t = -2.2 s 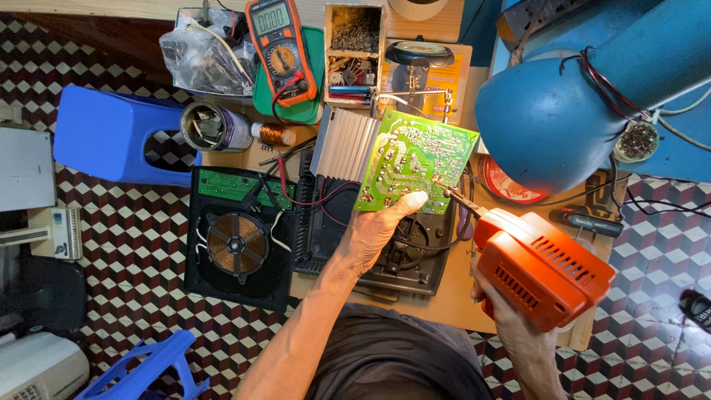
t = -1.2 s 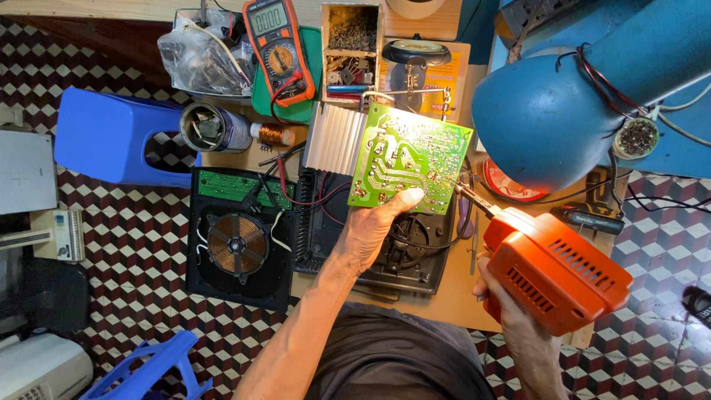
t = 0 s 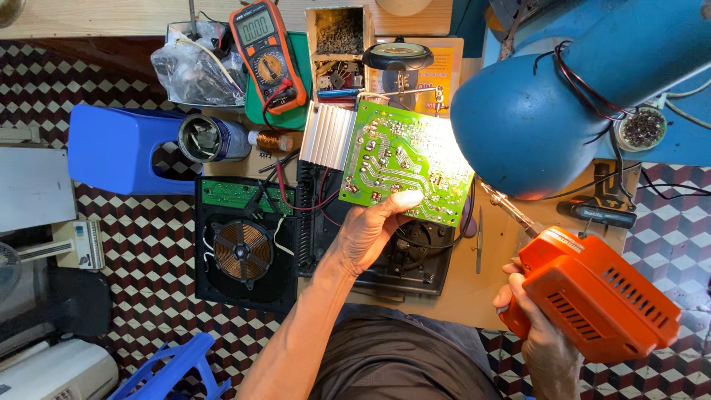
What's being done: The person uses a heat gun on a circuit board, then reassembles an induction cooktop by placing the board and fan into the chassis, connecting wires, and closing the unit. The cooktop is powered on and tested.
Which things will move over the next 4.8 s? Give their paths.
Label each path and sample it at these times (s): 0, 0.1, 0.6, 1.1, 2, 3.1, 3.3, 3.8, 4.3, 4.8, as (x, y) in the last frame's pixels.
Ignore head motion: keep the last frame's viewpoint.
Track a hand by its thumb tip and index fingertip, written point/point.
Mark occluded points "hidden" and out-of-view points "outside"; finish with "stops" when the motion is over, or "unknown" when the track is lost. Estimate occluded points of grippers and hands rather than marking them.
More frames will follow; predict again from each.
green circuit board with heatsink: (400, 162) (400, 161) (400, 156) (405, 152) (410, 143) (414, 149) (415, 147) (404, 152) (418, 173) (426, 173)
orange soldering gun: (591, 294) (594, 293) (604, 293) (617, 293) (613, 295) (619, 299) (621, 300) outside (680, 304) (583, 280)
left hand: (409, 200)/(414, 179) (409, 199)/(412, 178) (410, 195)/(413, 170) (414, 194)/(416, 168) (426, 186)/(428, 163) (422, 189)/(426, 169) (424, 189)/(426, 166) (421, 187)/(421, 155) (437, 204)/(434, 172) (445, 207)/(446, 183)
right hand: (519, 283)/(526, 263) (520, 282)/(522, 263) (527, 282)/(528, 264) (539, 282)/(539, 266) (539, 281)/(541, 264) (541, 283)/(538, 267) (542, 285)/(540, 270) outside (644, 315)/(695, 321) (569, 299)/(611, 294)

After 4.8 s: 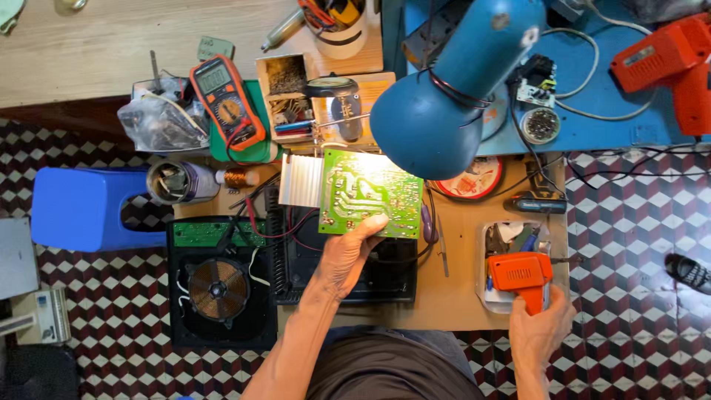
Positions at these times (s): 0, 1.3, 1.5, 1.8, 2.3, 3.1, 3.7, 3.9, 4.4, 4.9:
green circuit board with heatsink: (362, 193) (365, 183) (364, 183) (364, 185) (365, 183) (362, 177) (361, 177) (362, 179) (352, 206) (359, 202)
orange soldering gun: (522, 274) (466, 247) stops
left hand: (381, 221)/(381, 201) (383, 213)/(386, 193) (384, 214)/(386, 193) (383, 216)/(389, 197) (383, 214)/(388, 195) (377, 211)/(379, 190) (381, 212)/(385, 191) (383, 213)/(388, 193) (375, 231)/(384, 215) (388, 222)/(391, 207)
right hand: (521, 297)/(555, 286) (408, 197)/(418, 188) (408, 199)/(417, 188) (406, 199)/(416, 189) (403, 197)/(413, 191) (408, 192)/(419, 188) (410, 195)/(419, 187) (411, 195)/(417, 184) (397, 212)/(399, 189) (392, 202)/(392, 171)

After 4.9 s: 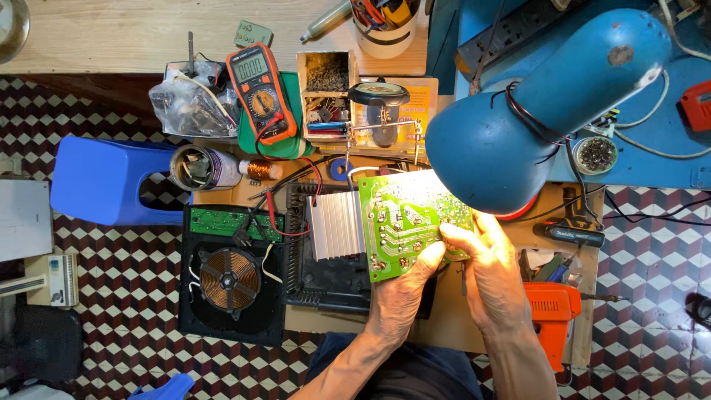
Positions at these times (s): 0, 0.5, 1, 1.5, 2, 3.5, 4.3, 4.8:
green circuit board with heatsink: (407, 222) (408, 226) (409, 228) (405, 218) (405, 217) (427, 257) (435, 256) (435, 256)
left hand: (437, 249)/(441, 232) (438, 251)/(440, 231) (438, 255)/(440, 235) (431, 249)/(431, 224) (425, 248)/(425, 222) (407, 250)/(377, 201) (424, 254)/(395, 198) (391, 254)/(396, 212)
right hand: (446, 229)/(446, 192) (450, 229)/(447, 198) (450, 229)/(445, 196) (458, 228)/(447, 197) (455, 232)/(452, 204) (455, 256)/(440, 225) (459, 253)/(442, 231) (460, 254)/(447, 229)

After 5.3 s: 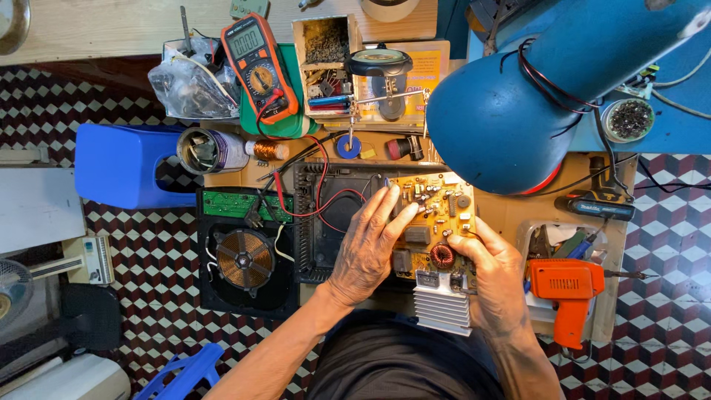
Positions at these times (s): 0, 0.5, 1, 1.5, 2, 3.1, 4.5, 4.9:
green circuit board with heatsink: (434, 239) (438, 243) (437, 243) (438, 249) (436, 253) (396, 196) (398, 185) (398, 185)
left hand: (386, 231)/(411, 204) (387, 234)/(420, 214) (394, 236)/(422, 217) (393, 231)/(410, 210) (410, 238)/(416, 214) (405, 229)/(406, 218) (408, 214)/(417, 212) (408, 214)/(417, 211)
right hand: (454, 238)/(446, 211) (460, 243)/(450, 216) (462, 244)/(451, 219) (465, 249)/(453, 222) (462, 250)/(448, 222) (446, 232)/(459, 200) (443, 217)/(443, 196) (443, 217)/(443, 196)

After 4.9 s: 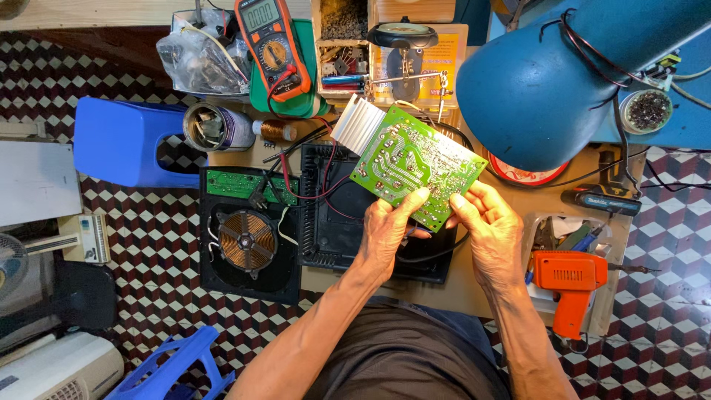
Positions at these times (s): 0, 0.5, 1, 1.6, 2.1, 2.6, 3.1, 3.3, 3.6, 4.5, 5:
green circuit board with heatsink: (411, 164) (426, 162) (449, 157) (461, 153) (458, 151) (457, 151) (447, 154) (444, 156) (440, 159) (440, 165) (439, 170)
left hand: (421, 193)/(429, 192) (437, 195)/(443, 194) (461, 191)/(469, 195) (473, 188)/(483, 191) (473, 185)/(481, 186) (469, 185)/(479, 186) (459, 189)/(465, 176) (441, 177)/(450, 165) (433, 179)/(440, 162) (440, 193)/(441, 167) (441, 197)/(439, 173)
right hand: (456, 198)/(456, 178) (473, 202)/(470, 182) (503, 203)/(501, 180) (519, 201)/(519, 179) (516, 198)/(516, 177) (515, 198)/(514, 175) (515, 196)/(509, 177) (506, 194)/(498, 175) (506, 191)/(498, 170) (481, 186)/(491, 146) (475, 186)/(485, 150)

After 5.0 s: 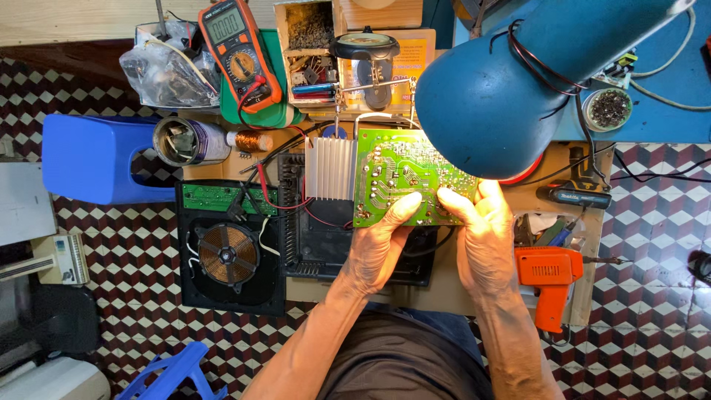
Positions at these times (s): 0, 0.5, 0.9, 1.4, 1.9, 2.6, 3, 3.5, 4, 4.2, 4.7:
green circuit board with heatsink: (408, 177) (411, 179) (411, 177) (412, 171) (412, 175) (411, 177) (409, 175) (409, 174) (403, 171) (410, 169) (430, 213)
left hand: (411, 203)/(409, 179) (416, 207)/(416, 183) (416, 204)/(414, 177) (409, 195)/(413, 171) (413, 199)/(415, 176) (415, 203)/(415, 178) (413, 201)/(415, 176) (413, 200)/(412, 173) (403, 190)/(404, 167) (410, 225)/(420, 205) (431, 199)/(411, 134)
right hand: (442, 192)/(452, 155) (444, 193)/(448, 152) (443, 192)/(452, 152) (454, 190)/(457, 152) (443, 192)/(450, 159) (443, 190)/(448, 158) (445, 189)/(446, 159) (443, 188)/(445, 156) (461, 182)/(451, 162) (467, 174)/(457, 158) (470, 170)/(463, 140)

